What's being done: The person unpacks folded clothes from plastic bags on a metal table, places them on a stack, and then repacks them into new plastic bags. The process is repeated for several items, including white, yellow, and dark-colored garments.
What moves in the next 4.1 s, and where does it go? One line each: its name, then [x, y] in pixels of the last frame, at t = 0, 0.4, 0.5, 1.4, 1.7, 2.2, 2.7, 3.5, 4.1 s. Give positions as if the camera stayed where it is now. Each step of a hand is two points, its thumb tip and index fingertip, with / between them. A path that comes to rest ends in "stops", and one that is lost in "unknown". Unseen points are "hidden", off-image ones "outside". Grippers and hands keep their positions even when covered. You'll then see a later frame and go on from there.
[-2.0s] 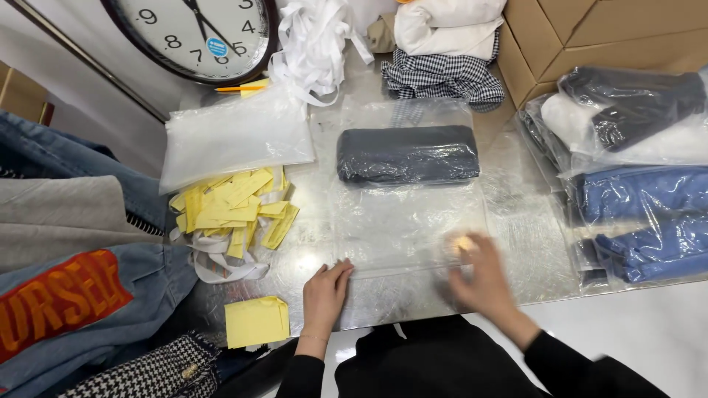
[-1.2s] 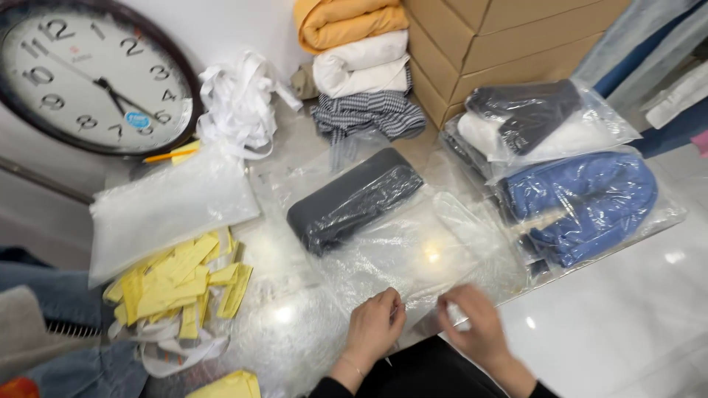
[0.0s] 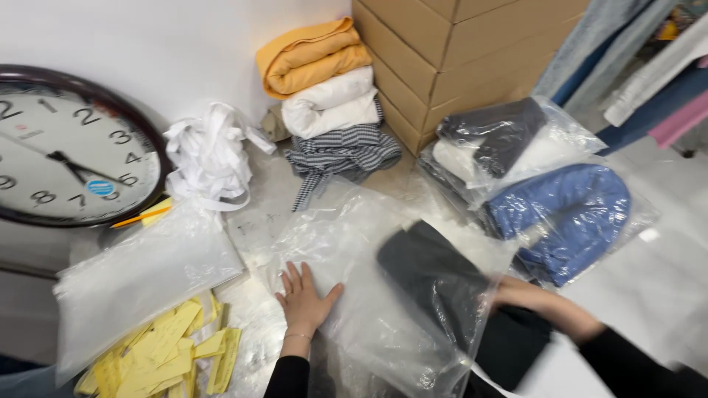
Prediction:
folded dark charcoal garment: [459, 301] [415, 239] [409, 231] [340, 134] [352, 148] [344, 138] stops
clear plastic zip bag: [387, 290] [376, 292] [375, 291] [350, 212] [350, 212] [350, 212] [368, 266] [367, 278] [381, 277]
left hand: [341, 284]/[301, 262] [339, 308]/[293, 292] [345, 307]/[301, 293] [295, 138]/[270, 144] [306, 148]/[285, 158] [306, 155]/[283, 154] [342, 307]/[318, 287] [398, 329]/[381, 308] [333, 367]/[298, 358]

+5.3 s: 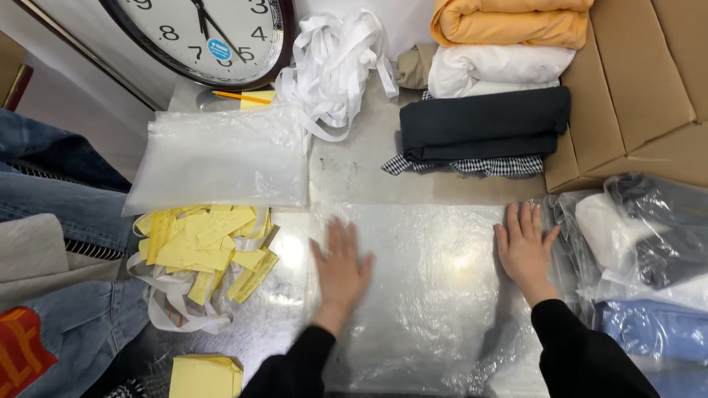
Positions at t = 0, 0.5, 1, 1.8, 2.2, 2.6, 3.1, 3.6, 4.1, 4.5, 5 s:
clear plastic zip bag: [434, 296] [415, 303] [426, 309] [469, 304] [456, 305] [455, 303] [445, 296] [447, 292] [443, 291] [444, 289] [447, 300]
left hand: [374, 253]/[353, 224] [333, 331]/[313, 298] [319, 332]/[307, 323] [529, 346]/[512, 325] [476, 258]/[475, 231] [448, 211]/[443, 204] [441, 209]/[431, 206] [459, 254]/[458, 218] [449, 265]/[451, 228] [422, 301]/[435, 265] [409, 392]/[426, 348]
right hand: [492, 228]/[506, 202] [499, 342]/[511, 319] [401, 364]/[403, 333] [520, 355]/[514, 341] [506, 337]/[507, 321] [510, 336]/[504, 331] [505, 336]/[502, 336] [497, 341]/[511, 352] [450, 266]/[467, 240] [451, 267]/[465, 241] [519, 343]/[537, 331]

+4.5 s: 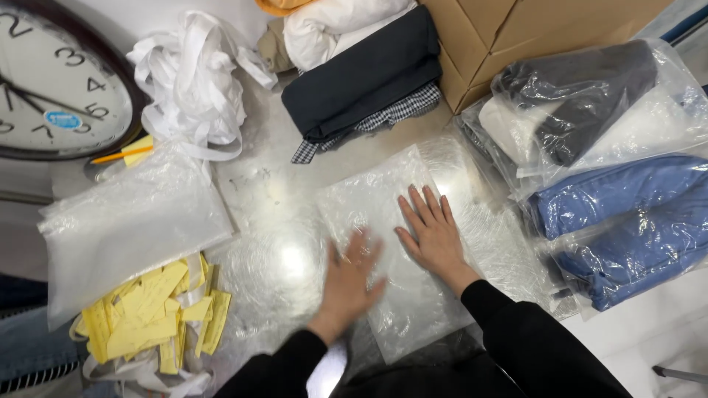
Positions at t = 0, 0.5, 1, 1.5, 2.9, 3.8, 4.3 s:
clear plastic zip bag: [396, 252] [401, 251] [405, 246] [444, 264] [178, 218] [147, 203] [147, 203]
folded black garment: [577, 97] [577, 97] [577, 97] [577, 97] [577, 97] [577, 97] [604, 87]
clear plastic zip bag: [597, 114] [597, 114] [597, 114] [597, 114] [597, 114] [597, 114] [622, 113]
left hand: [383, 272]/[378, 234] [403, 360]/[399, 316] [407, 375]/[399, 316] [369, 269]/[355, 247] [79, 246]/[48, 246] [522, 164]/[498, 166] [555, 101]/[540, 122]
right hand: [395, 228]/[398, 198] [477, 271]/[491, 251] [448, 336]/[443, 334] [499, 318]/[499, 314] [217, 194]/[231, 176] [646, 279]/[631, 273] [629, 220]/[600, 219]

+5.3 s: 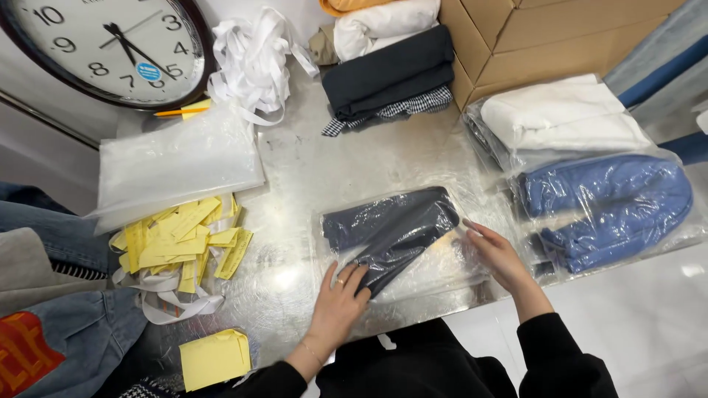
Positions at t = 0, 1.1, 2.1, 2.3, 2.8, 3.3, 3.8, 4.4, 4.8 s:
folded black garment: [393, 234] [377, 160] [373, 160] [373, 160] [376, 176] [380, 182] [368, 177] [540, 283] [535, 227]
clear plastic zip bag: [400, 245] [394, 210] [393, 190] [395, 196] [409, 206] [416, 214] [425, 227] [361, 226] [386, 208]
left hand: [357, 310]/[365, 296] [327, 156]/[325, 136] [346, 310]/[341, 308] [359, 301]/[350, 292] [448, 309]/[431, 312] [330, 162]/[332, 164] [336, 192]/[344, 198] [278, 186]/[276, 184] [455, 171]/[451, 167]
right hand: [471, 236]/[466, 222] [471, 246]/[471, 238] [389, 290]/[391, 287] [484, 262]/[487, 257] [409, 224]/[414, 213] [392, 177]/[384, 178] [366, 148]/[378, 168] [544, 266]/[545, 257] [559, 238]/[550, 216]

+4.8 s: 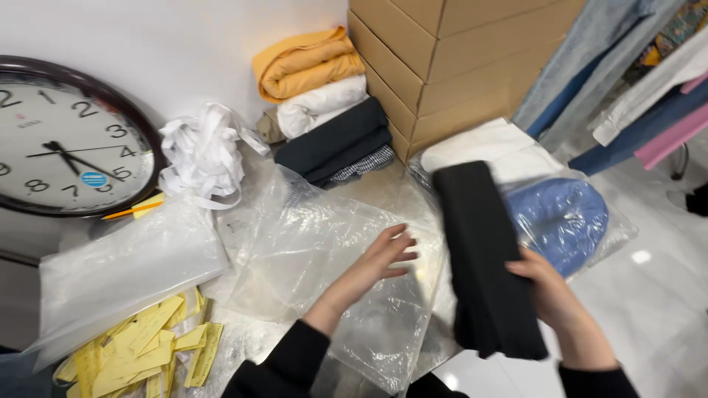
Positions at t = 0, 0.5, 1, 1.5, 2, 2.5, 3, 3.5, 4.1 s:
folded black garment: [487, 260] [333, 177] [325, 119] stops
clear plastic zip bag: [337, 276] [337, 276] [337, 276] [337, 276] [337, 276] [354, 277] [350, 285] [351, 272] [358, 267]
left hand: [400, 231]/[400, 222] [287, 134]/[288, 150] [299, 122]/[285, 139] [292, 129]/[283, 142] [287, 132]/[274, 143] [243, 256]/[237, 253] [256, 369]/[249, 375] [258, 385]/[261, 393] [240, 386]/outside
right hand: [506, 268]/[495, 248] [362, 189]/[359, 163] [333, 113]/[331, 92] [338, 120]/[335, 92] [342, 126]/[335, 101] [436, 290]/[450, 294] [441, 283]/[457, 284] [442, 321]/[459, 320] [465, 294]/[476, 281]

